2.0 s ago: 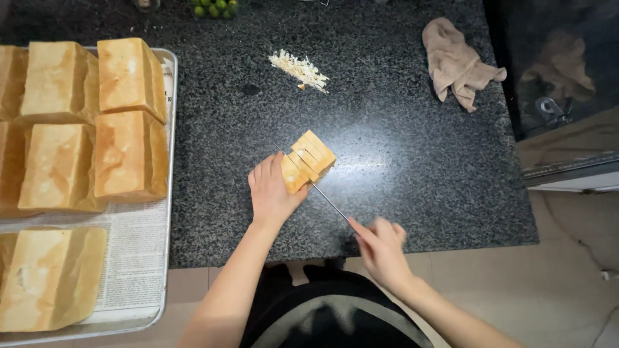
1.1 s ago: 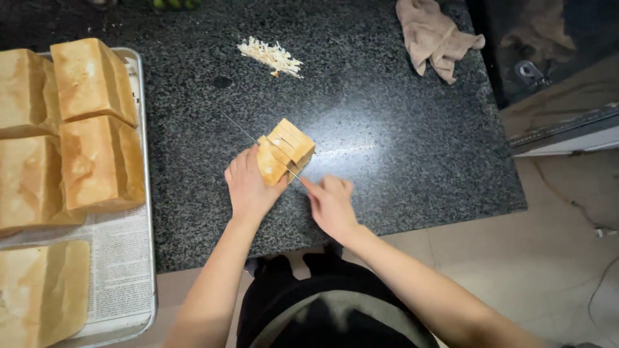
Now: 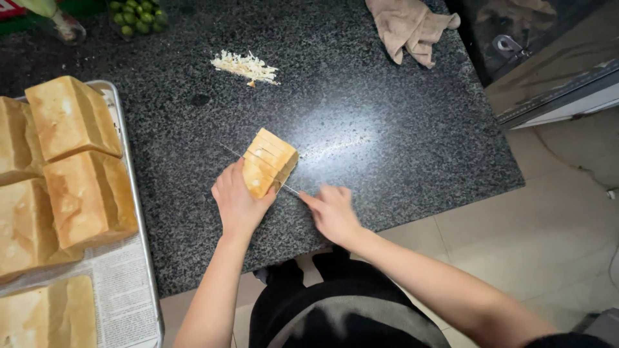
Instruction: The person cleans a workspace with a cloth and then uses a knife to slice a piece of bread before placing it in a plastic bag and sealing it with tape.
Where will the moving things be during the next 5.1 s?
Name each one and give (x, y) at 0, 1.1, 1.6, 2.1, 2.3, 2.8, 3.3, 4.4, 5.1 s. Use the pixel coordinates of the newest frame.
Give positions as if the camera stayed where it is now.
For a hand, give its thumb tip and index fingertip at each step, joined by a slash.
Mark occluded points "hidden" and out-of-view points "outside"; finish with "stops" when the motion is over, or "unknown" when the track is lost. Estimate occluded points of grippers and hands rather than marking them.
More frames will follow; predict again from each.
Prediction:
long bread knife with dark handle: (280, 183) (283, 189) (277, 191) (303, 210) (260, 182) (289, 200) (306, 213) (295, 203) (292, 202)
left hand: (272, 191)/(241, 159) (270, 196)/(235, 165) (269, 195)/(236, 166) (269, 196)/(235, 167) (270, 198)/(237, 167) (267, 197)/(236, 166) (268, 197)/(234, 169) (264, 193)/(226, 165) (263, 193)/(221, 167)
right hand: (314, 209)/(298, 197) (327, 223)/(313, 207) (317, 221)/(301, 205) (343, 245)/(326, 228) (299, 211)/(281, 197) (328, 233)/(313, 219) (339, 239)/(323, 225) (334, 230)/(316, 218) (330, 230)/(312, 217)

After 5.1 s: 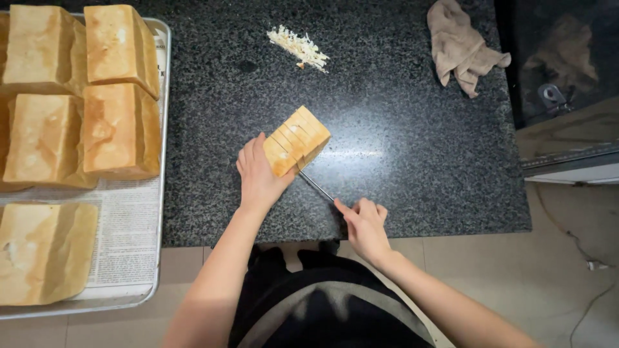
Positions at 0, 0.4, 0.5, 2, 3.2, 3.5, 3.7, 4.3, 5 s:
long bread knife with dark handle: (317, 187) (302, 167) (306, 178) (311, 184) (305, 181) (296, 174) (294, 171) (296, 175) (302, 165)
left hand: (292, 170)/(261, 134) (288, 176)/(263, 141) (288, 177)/(262, 141) (289, 176)/(260, 142) (289, 178)/(261, 143) (290, 178)/(263, 142) (290, 177)/(261, 143) (289, 178)/(260, 143) (290, 179)/(247, 143)
right hand: (348, 223)/(334, 205) (338, 211)/(327, 192) (340, 219)/(329, 200) (343, 224)/(330, 206) (339, 222)/(327, 202) (328, 210)/(314, 191) (327, 208)/(313, 188) (325, 208)/(314, 193) (330, 203)/(324, 181)

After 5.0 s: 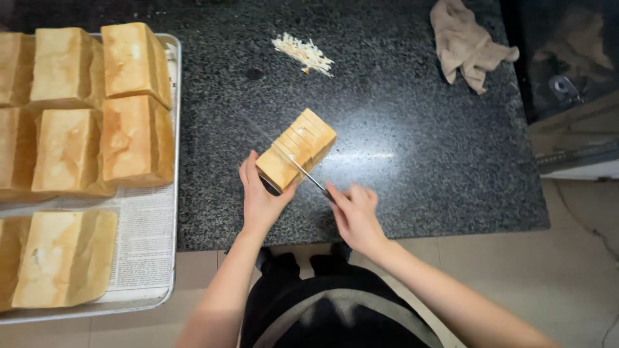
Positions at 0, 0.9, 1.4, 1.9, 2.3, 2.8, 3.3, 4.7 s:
long bread knife with dark handle: (305, 172) (310, 194) (316, 199) (305, 187) (289, 176) (303, 187) (326, 207) (289, 179)
left hand: (294, 186)/(251, 152) (289, 187)/(259, 154) (291, 188)/(256, 156) (292, 189)/(259, 158) (292, 190)/(262, 160) (290, 191)/(254, 160) stops
right hand: (334, 208)/(327, 186) (347, 237)/(340, 216) (348, 239)/(343, 218) (337, 223)/(331, 204) (313, 206)/(309, 188) (332, 221)/(330, 206) (357, 242)/(354, 227) (317, 209)/(303, 190)

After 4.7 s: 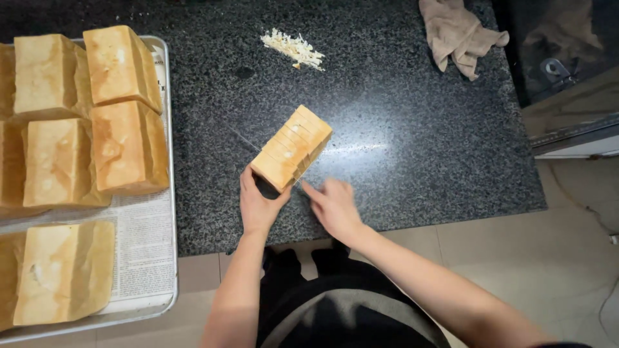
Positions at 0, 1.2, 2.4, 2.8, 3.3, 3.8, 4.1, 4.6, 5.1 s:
long bread knife with dark handle: (287, 176) (297, 177) (304, 193) (273, 170) (277, 170) (300, 194) (302, 195) (280, 174) (278, 172)
left hand: (290, 188)/(251, 162) (297, 194)/(243, 163) (260, 165)/(246, 159) (259, 167)/(246, 161) (265, 168)/(249, 160) (263, 168)/(246, 161) (260, 170)/(244, 166) (262, 169)/(248, 167) (265, 169)/(250, 165)
right hand: (316, 205)/(302, 186) (328, 218)/(318, 200) (336, 235)/(322, 215) (297, 207)/(285, 185) (303, 208)/(291, 184) (329, 227)/(318, 208) (329, 228)/(318, 208) (307, 212)/(296, 191) (305, 208)/(293, 188)

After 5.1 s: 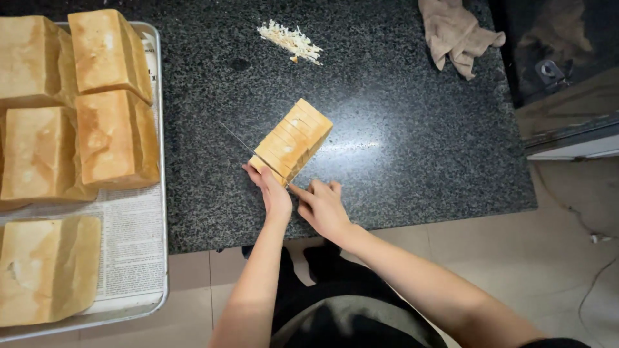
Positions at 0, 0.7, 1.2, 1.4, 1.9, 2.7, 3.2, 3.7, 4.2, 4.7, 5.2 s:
sliced loaf of bread: (291, 142) (292, 143) (300, 148) (303, 148) (301, 155) (206, 52) (219, 92) (211, 70) (252, 67) (384, 128) (390, 159)
long bread knife with dark handle: (274, 170) (275, 173) (415, 194) (411, 147) (409, 135) stops
left hand: (262, 167)/(246, 163) (261, 167)/(246, 163) (307, 171)/(253, 144) (317, 173)/(269, 130) (265, 165)/(244, 170) (200, 98)/(161, 79) (171, 93)/(167, 92) (166, 70)/(165, 79) (228, 63)/(216, 53) (394, 118)/(375, 72) (404, 148)/(391, 140)
right hand: (301, 206)/(290, 186) (310, 212)/(300, 192) (440, 234)/(437, 214) (437, 187)/(437, 171) (381, 141)/(381, 128) (269, 56)/(267, 50) (267, 75)/(267, 76) (252, 59)/(253, 56) (298, 79)/(292, 78) (409, 136)/(390, 129) (406, 164)/(393, 168)

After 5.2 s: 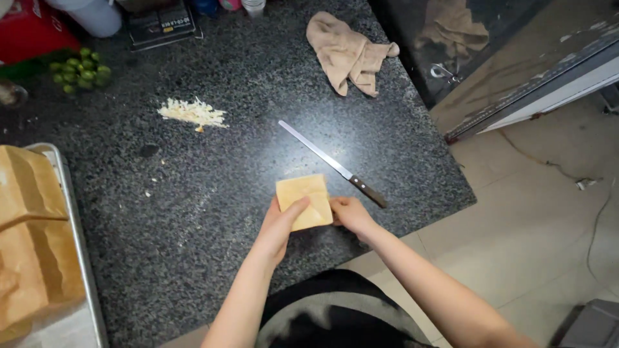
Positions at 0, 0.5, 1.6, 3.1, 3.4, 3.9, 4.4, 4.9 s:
long bread knife with dark handle: (333, 163) (333, 163) (390, 122) (216, 278) (207, 244) (213, 149) (172, 180) (222, 169)
left hand: (302, 198)/(297, 187) (274, 184)/(308, 186) (148, 299)/(139, 291) (130, 281)/(87, 268) (133, 286)/(83, 269) stops
right hand: (330, 197)/(322, 202) (332, 172)/(302, 186) (374, 186)/(375, 187) (219, 282)/(215, 279) (209, 252)/(201, 252) (209, 158)/(200, 154) (159, 197)/(152, 192) (214, 172)/(210, 170)

